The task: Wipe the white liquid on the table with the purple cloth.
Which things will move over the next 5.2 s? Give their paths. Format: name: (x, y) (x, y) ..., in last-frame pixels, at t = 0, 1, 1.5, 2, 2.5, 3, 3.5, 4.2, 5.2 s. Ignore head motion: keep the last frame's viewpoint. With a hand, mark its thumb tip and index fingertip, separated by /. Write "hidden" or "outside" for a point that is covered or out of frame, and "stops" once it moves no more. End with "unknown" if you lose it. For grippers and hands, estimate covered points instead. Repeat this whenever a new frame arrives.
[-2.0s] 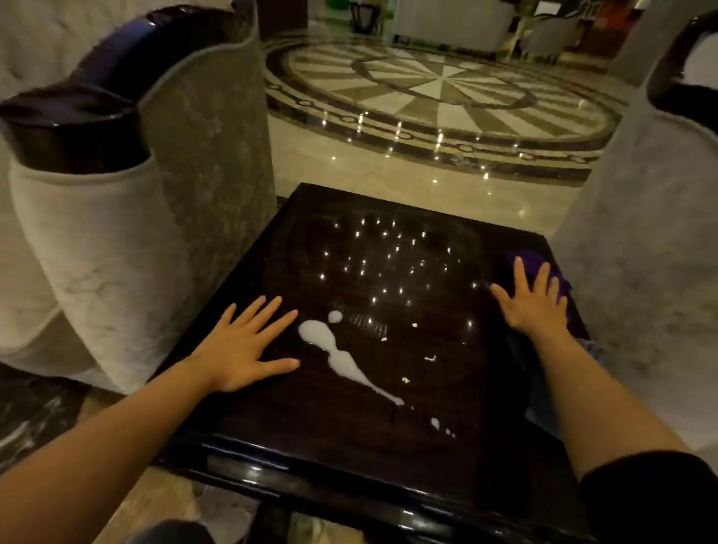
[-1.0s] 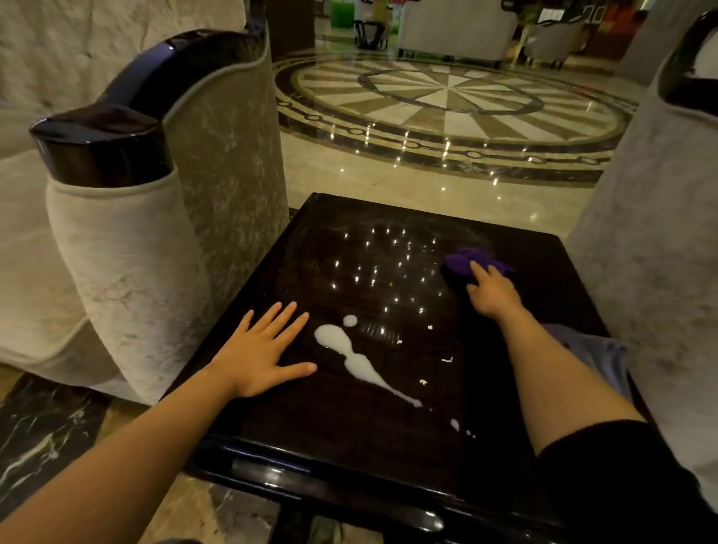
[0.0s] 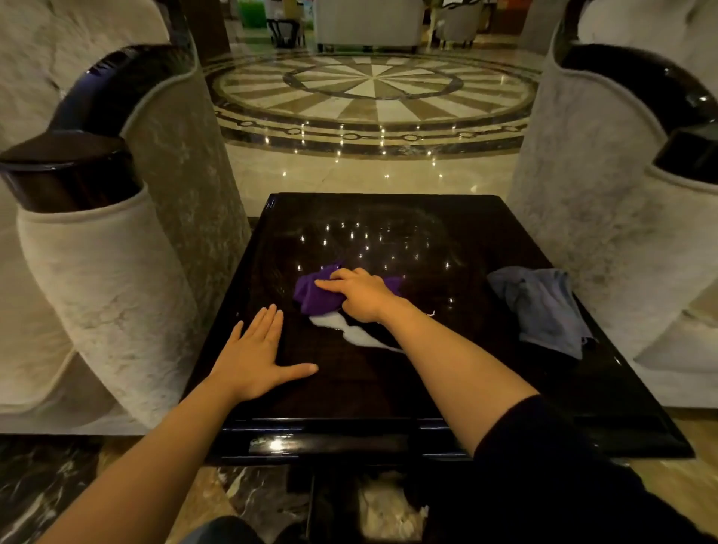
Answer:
purple cloth: (332, 289) (407, 400) (471, 361) (428, 293) (437, 332) (448, 400) (449, 439) (422, 465) (467, 499)
left hand: (314, 364)/(280, 305) (340, 392)/(314, 333) (323, 373)/(313, 332) stops
right hand: (346, 299)/(315, 279) (417, 411)/(382, 387) (511, 360)/(467, 333) (447, 300)/(428, 276) (427, 341)/(423, 313) (443, 437)/(436, 392) (443, 483)/(443, 443) (415, 486)/(412, 455) outside/(454, 498)

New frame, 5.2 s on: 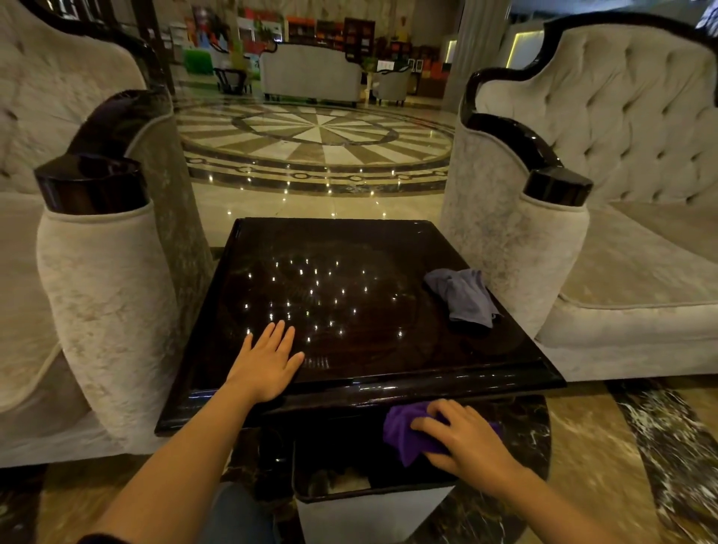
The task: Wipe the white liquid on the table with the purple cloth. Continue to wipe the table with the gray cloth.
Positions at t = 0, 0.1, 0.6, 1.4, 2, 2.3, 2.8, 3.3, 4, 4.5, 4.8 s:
purple cloth: (420, 431) (409, 416) (416, 312) (432, 229) (432, 239) (440, 252) stops
gray cloth: (462, 295) (462, 295) (462, 295) (462, 295) (462, 295) (462, 295) (452, 285) (382, 239) (344, 267) (329, 331) (355, 390)
left hand: (300, 351)/(290, 324) (301, 351)/(291, 323) (321, 310)/(310, 282) (342, 287)/(335, 268) (342, 287)/(334, 268) (336, 283)/(328, 263) (312, 312)/(306, 289) (282, 308)/(275, 286) (276, 312)/(270, 292) (278, 327)/(274, 307) (285, 337)/(281, 315)
right hand: (424, 467)/(410, 430) (419, 478)/(408, 431) (416, 323)/(417, 296) (430, 232)/(439, 229) (426, 245)/(444, 230) (437, 259)/(449, 240) (437, 293)/(449, 276) (384, 246)/(379, 226) (333, 280)/(328, 263) (322, 355)/(303, 331) (360, 412)/(332, 401)

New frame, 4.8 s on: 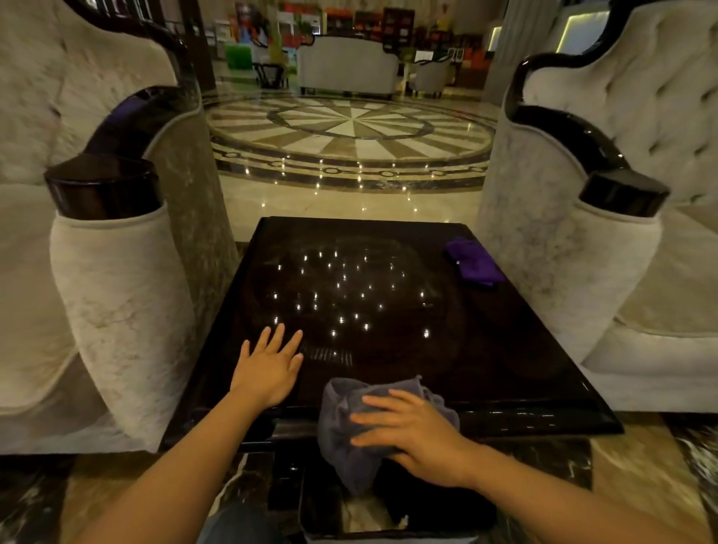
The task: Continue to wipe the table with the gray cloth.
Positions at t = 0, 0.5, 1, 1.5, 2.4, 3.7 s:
gray cloth: (370, 424) (443, 274) (462, 307) (403, 373) (432, 420) (490, 299)
left hand: (299, 351)/(297, 325) (302, 349)/(298, 323) (305, 357)/(301, 330) (302, 350)/(297, 325) (303, 351)/(299, 326) (321, 329)/(318, 303)
right hand: (375, 446)/(345, 430) (451, 283)/(441, 258) (455, 317)/(458, 302) (401, 399)/(389, 364) (455, 447)/(427, 422) (464, 311)/(483, 288)

